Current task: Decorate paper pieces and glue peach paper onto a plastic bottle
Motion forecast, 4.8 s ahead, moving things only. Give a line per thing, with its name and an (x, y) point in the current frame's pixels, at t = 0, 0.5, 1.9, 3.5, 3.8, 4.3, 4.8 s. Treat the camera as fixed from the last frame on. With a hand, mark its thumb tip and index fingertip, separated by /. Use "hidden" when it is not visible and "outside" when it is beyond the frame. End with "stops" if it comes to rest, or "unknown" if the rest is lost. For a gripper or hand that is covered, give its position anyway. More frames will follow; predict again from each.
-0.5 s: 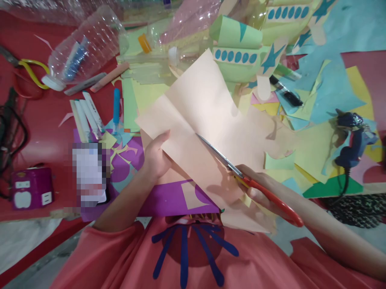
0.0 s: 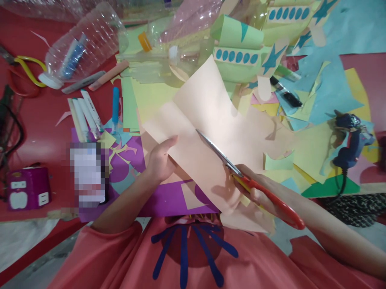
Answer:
large scissors with red and yellow handles: (241, 176) (233, 171) (230, 167) hidden (223, 167) stops
large peach paper sheet: (224, 136) hidden (228, 141) (231, 141) (230, 142) (230, 142) (231, 136)
right hand: (247, 193)/(232, 183) (240, 187)/(227, 179) (234, 178)/(216, 173) unknown

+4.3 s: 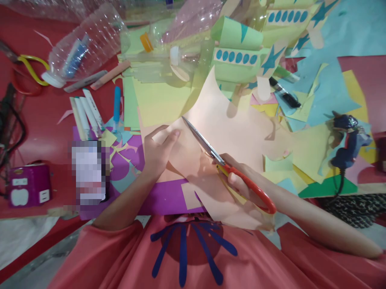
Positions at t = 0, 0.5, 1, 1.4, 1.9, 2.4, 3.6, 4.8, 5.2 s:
large scissors with red and yellow handles: (223, 165) (226, 164) (286, 145) (291, 127) stops
wide peach paper strip: (187, 157) (186, 157) (173, 144) (184, 152) (207, 126) (185, 119) (237, 132) stops
clear plastic bottle with white cap: (86, 46) (86, 46) (86, 46) (86, 46) (86, 46) (86, 46) (90, 39) (194, 120) (194, 122)
left hand: (177, 131)/(172, 135) (169, 124)/(163, 128) (139, 108)/(117, 95) (172, 122)/(173, 108) (185, 115)/(193, 109) (127, 132)/(123, 122) (129, 45)/(119, 51) (183, 138)/(216, 138) (178, 132)/(188, 112)
right hand: (224, 176)/(219, 175) (224, 175)/(218, 173) (273, 156)/(276, 144) (287, 141)/(295, 126) (236, 173)/(248, 144) (237, 170)/(248, 145) (269, 141)/(264, 167) (275, 143)/(271, 138) (204, 153)/(205, 122)

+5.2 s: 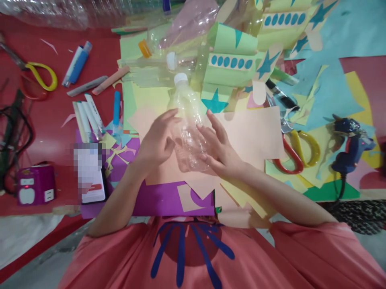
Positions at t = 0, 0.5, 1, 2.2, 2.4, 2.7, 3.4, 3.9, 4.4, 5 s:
wide peach paper strip: (232, 136) (229, 137) (230, 136) (230, 134) (229, 135) (228, 136) (220, 139) (209, 141) (196, 139) (191, 144)
left hand: (174, 136)/(183, 117) (178, 132)/(168, 127) (173, 134)/(165, 143) (191, 152)/(190, 119) (187, 150)/(188, 118) (187, 150)/(188, 118) (188, 151)/(191, 120) (191, 152)/(193, 120) (185, 140)/(179, 118) (185, 142)/(191, 127)
right hand: (198, 157)/(198, 128) (199, 166)/(192, 137) (204, 154)/(201, 129) (207, 151)/(204, 122) (205, 157)/(204, 123) (203, 157)/(204, 123) (203, 157)/(203, 126) (204, 156)/(195, 137) (206, 158)/(197, 134) (204, 164)/(201, 139)

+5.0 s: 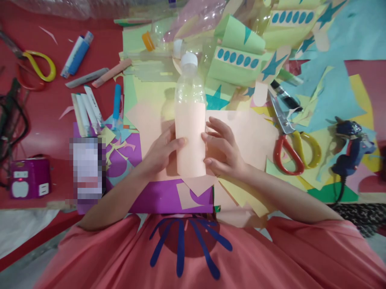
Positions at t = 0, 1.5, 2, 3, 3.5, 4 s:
wide peach paper strip: (193, 140) (185, 145) (184, 148) (188, 142) (186, 148) (186, 148)
clear plastic bottle with white cap: (191, 120) (186, 124) (185, 125) (176, 120) (183, 124) (184, 123)
left hand: (187, 138)/(193, 123) (181, 135)/(189, 136) (184, 141)/(191, 136) (177, 132)/(183, 127) (187, 139)/(188, 125) (176, 133)/(182, 113)
right hand: (206, 162)/(204, 136) (195, 167)/(195, 134) (195, 169)/(195, 133) (223, 134)/(206, 130) (200, 173)/(201, 132) (198, 171)/(201, 132)

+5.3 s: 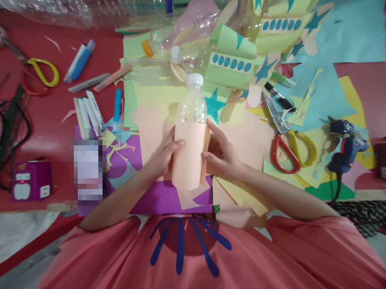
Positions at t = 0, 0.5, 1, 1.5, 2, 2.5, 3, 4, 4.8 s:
wide peach paper strip: (189, 154) (188, 156) (183, 149) (182, 151) (180, 149) (183, 146) (186, 140) (185, 141) (183, 138)
clear plastic bottle with white cap: (191, 134) (189, 135) (180, 127) (177, 125) (176, 122) (179, 112) (182, 110) (180, 113) (179, 117)
right hand: (201, 156)/(203, 119) (205, 150)/(205, 121) (194, 170)/(197, 132) (192, 169)/(187, 138) (192, 167)/(186, 138) (196, 163)/(188, 134) (199, 156)/(194, 129) (208, 137)/(211, 142) (225, 148)/(227, 154)

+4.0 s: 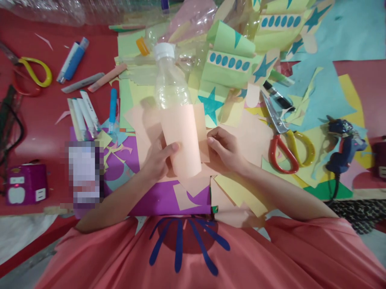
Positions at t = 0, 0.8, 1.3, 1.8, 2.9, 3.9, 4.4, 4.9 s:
wide peach paper strip: (183, 142) (180, 140) (180, 137) (178, 136) (176, 138) (177, 139) (161, 127) (176, 138)
clear plastic bottle with white cap: (177, 114) (176, 118) (176, 115) (174, 113) (175, 112) (178, 111) (164, 104) (176, 113)
blue hot glue gun: (344, 144) (344, 144) (354, 153) (362, 160) (241, 120) (238, 123) (251, 113) (240, 124)
left hand: (179, 143)/(177, 123) (178, 140)/(180, 125) (177, 137)/(178, 122) (176, 136)/(177, 120) (178, 138)/(176, 126) (179, 140)/(177, 126) (169, 130)/(159, 113) (179, 138)/(176, 124)
right hand: (205, 138)/(209, 143) (223, 150)/(225, 155) unknown

